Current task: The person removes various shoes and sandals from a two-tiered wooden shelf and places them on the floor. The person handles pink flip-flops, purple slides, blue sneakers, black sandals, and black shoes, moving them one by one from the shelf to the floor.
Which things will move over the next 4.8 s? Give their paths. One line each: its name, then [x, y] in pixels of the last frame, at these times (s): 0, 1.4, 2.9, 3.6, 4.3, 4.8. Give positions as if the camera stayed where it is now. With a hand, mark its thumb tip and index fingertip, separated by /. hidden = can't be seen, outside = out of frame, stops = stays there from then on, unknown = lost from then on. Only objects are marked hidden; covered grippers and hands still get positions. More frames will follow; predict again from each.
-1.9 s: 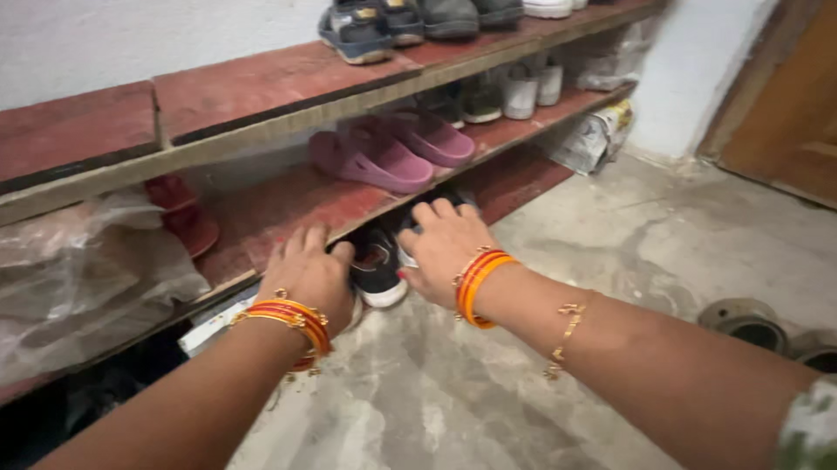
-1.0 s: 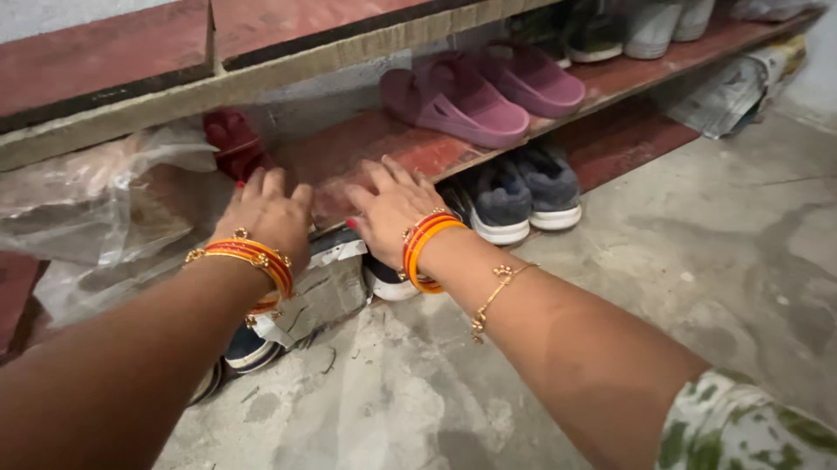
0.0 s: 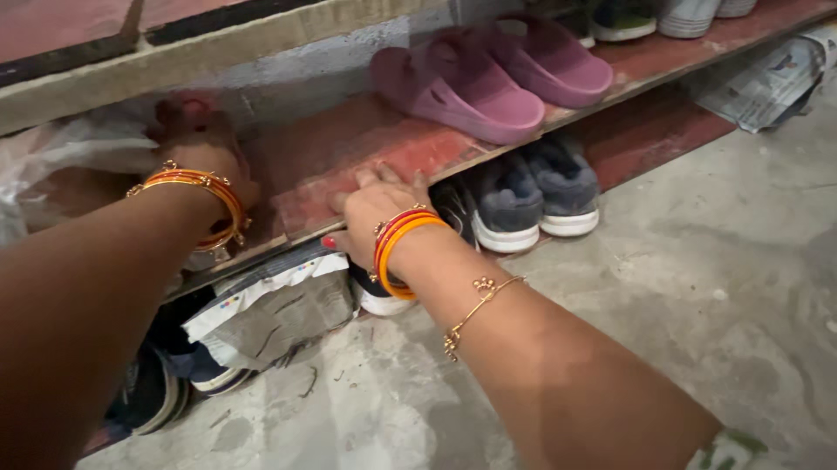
pink flip-flop: hidden [202, 139] [235, 165] [196, 179] [221, 192] [224, 185]
pink flip-flop: [191, 115] [249, 125] [324, 132] [326, 160] [332, 178] [338, 185]
left hand: [251, 186]/[217, 136] [266, 198]/[261, 193] [345, 252]/[351, 221] [302, 265]/[319, 223] [262, 287]/[289, 242] [283, 300]/[301, 257]
right hand: [332, 247]/[332, 205] [335, 261]/[330, 203] [366, 236]/[368, 172] [376, 257]/[353, 196] [361, 267]/[352, 225] [360, 264]/[356, 225]

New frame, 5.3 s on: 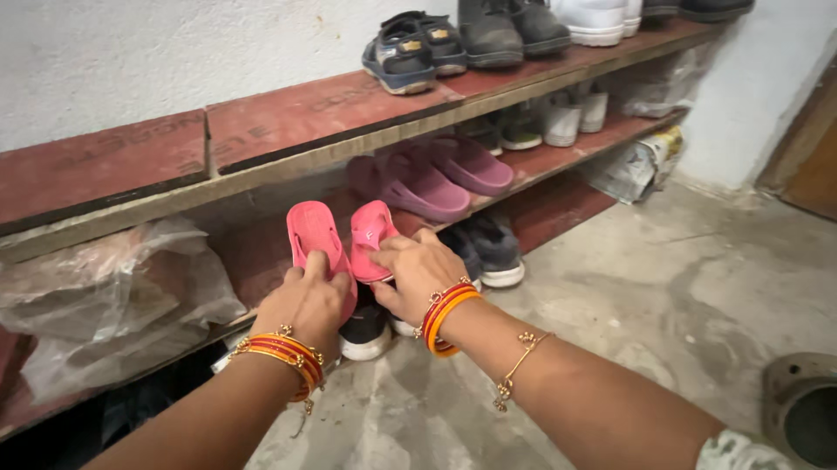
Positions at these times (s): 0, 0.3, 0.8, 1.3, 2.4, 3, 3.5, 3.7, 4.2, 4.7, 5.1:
pink flip-flop: [319, 252] [359, 246] [484, 236] [626, 265] outside outside outside outside outside stops
pink flip-flop: [373, 239] [409, 230] [524, 224] [662, 255] outside outside outside outside outside outside outside
left hand: [319, 333]/[336, 293] [368, 322]/[374, 276] [463, 310]/[472, 272] [579, 335]/[588, 298] outside outside outside outside outside outside/[756, 441] [620, 446]/[646, 405]
right hand: [376, 290]/[367, 251] [411, 281]/[401, 243] [514, 275]/[509, 237] [643, 305]/[640, 268] outside outside outside outside outside outside [766, 417]/[767, 393]

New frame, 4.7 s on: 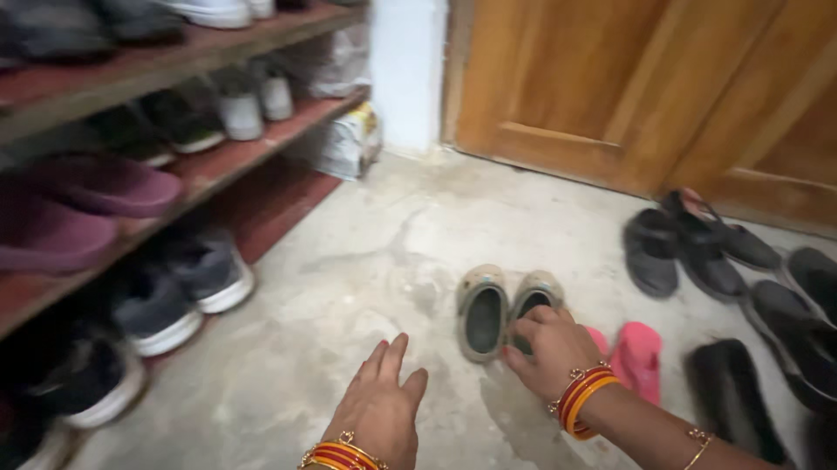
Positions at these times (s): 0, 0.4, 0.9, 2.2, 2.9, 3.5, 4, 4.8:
purple slide sandal: [39, 235] [39, 235] [39, 235] [39, 235] [39, 235] [39, 235] [15, 256] outside
purple slide sandal: [105, 187] [105, 187] [105, 187] [105, 187] [105, 187] [105, 187] [94, 213] [45, 244]
left hand: [398, 423]/[419, 375] [295, 457]/[321, 398] outside/[167, 442] outside [83, 321]/[93, 298] [98, 299]/[85, 268] [79, 311]/[91, 283] outside/[8, 352]
right hand: [507, 354]/[510, 332] [411, 357]/[413, 333] [253, 388]/[256, 356] [169, 332]/[166, 291] [144, 308]/[134, 284] [136, 280]/[122, 238] [108, 299]/[116, 240] [82, 320]/[85, 240]

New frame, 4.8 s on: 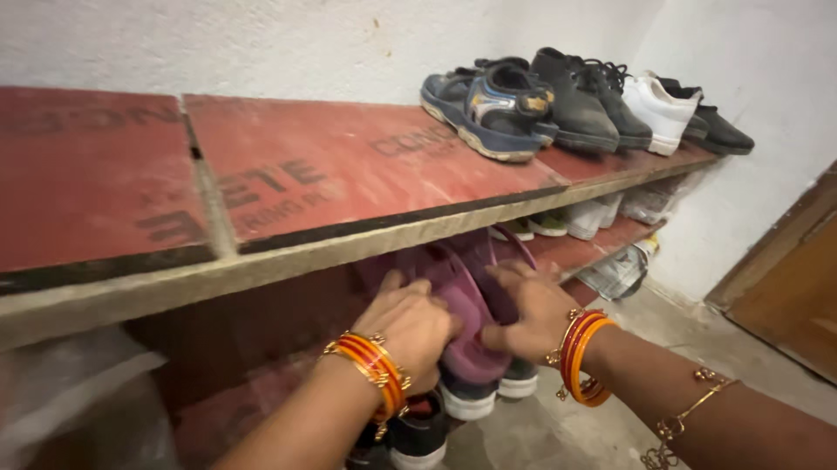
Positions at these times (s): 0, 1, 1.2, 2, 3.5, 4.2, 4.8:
purple slide sandal: [458, 313] [412, 302] [400, 297] [413, 308] [804, 318] outside outside
purple slide sandal: [504, 268] [483, 268] [471, 275] [478, 279] [697, 274] outside outside
left hand: [421, 367]/[443, 347] [465, 404]/[420, 314] [464, 386]/[417, 307] [462, 368]/[420, 309] [816, 401]/[626, 318] outside outside
right hand: [487, 340]/[493, 267] [443, 341]/[467, 282] [443, 332]/[469, 268] [494, 327]/[482, 303] [696, 293]/[666, 273] outside outside

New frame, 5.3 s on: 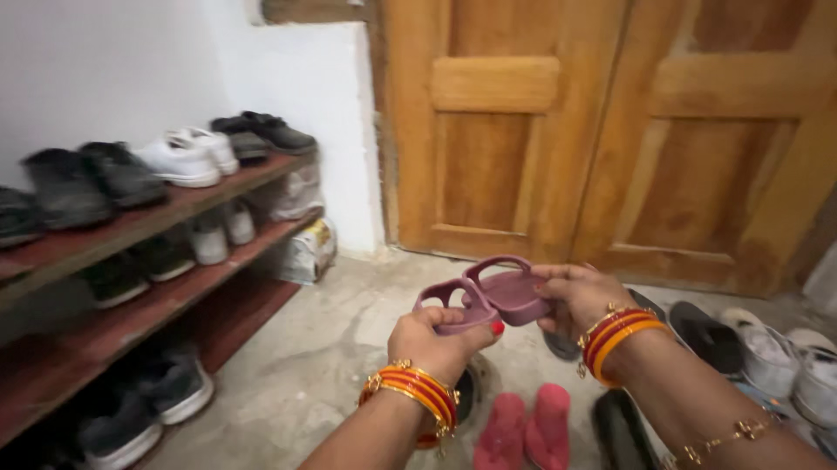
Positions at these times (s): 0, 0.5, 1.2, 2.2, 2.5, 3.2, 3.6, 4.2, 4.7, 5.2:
purple slide sandal: [455, 305] [532, 296] [522, 322] [529, 325] [528, 328] [517, 339] [506, 330] stops
purple slide sandal: [511, 290] [572, 292] [557, 322] [555, 324] [551, 322] [543, 330] [536, 319] stops
left hand: [500, 328]/[474, 324] [552, 325]/[525, 322] [539, 353]/[519, 349] [541, 368]/[520, 343] [537, 376]/[521, 356] [524, 402]/[515, 401] [527, 415]/[509, 394] [492, 426]/[479, 407] [494, 391]/[481, 366] [455, 381]/[451, 347]
right hand: [540, 285]/[532, 272] [580, 293]/[575, 281] [563, 333]/[554, 323] [561, 357]/[560, 346] [559, 358]/[559, 342] [556, 369]/[547, 372] [540, 376]/[534, 362] [533, 426]/[547, 411] [529, 385]/[539, 375] [506, 353]/[518, 334]

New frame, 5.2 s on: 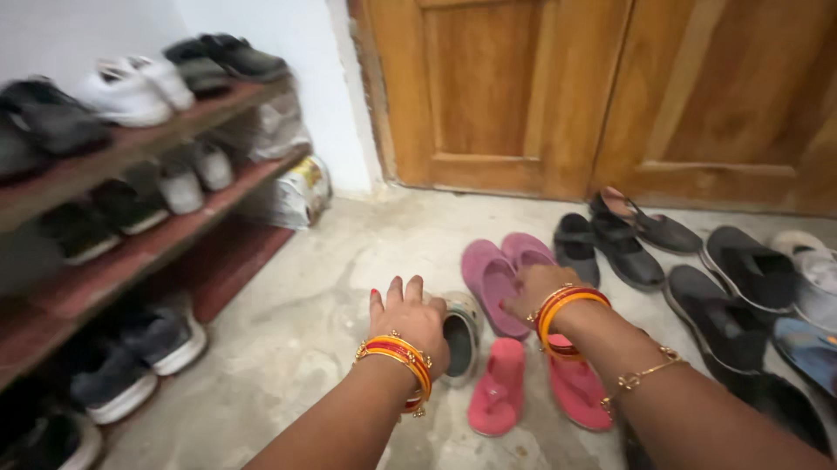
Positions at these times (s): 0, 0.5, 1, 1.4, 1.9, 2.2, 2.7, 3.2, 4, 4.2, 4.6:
left hand: [435, 344]/[434, 304] [363, 318]/[366, 284] [170, 341]/[179, 301] outside outside outside outside outside outside outside outside
right hand: [502, 308]/[518, 285] [451, 281]/[467, 253] [284, 277]/[312, 243] [86, 329]/[129, 280] outside outside outside outside outside outside outside

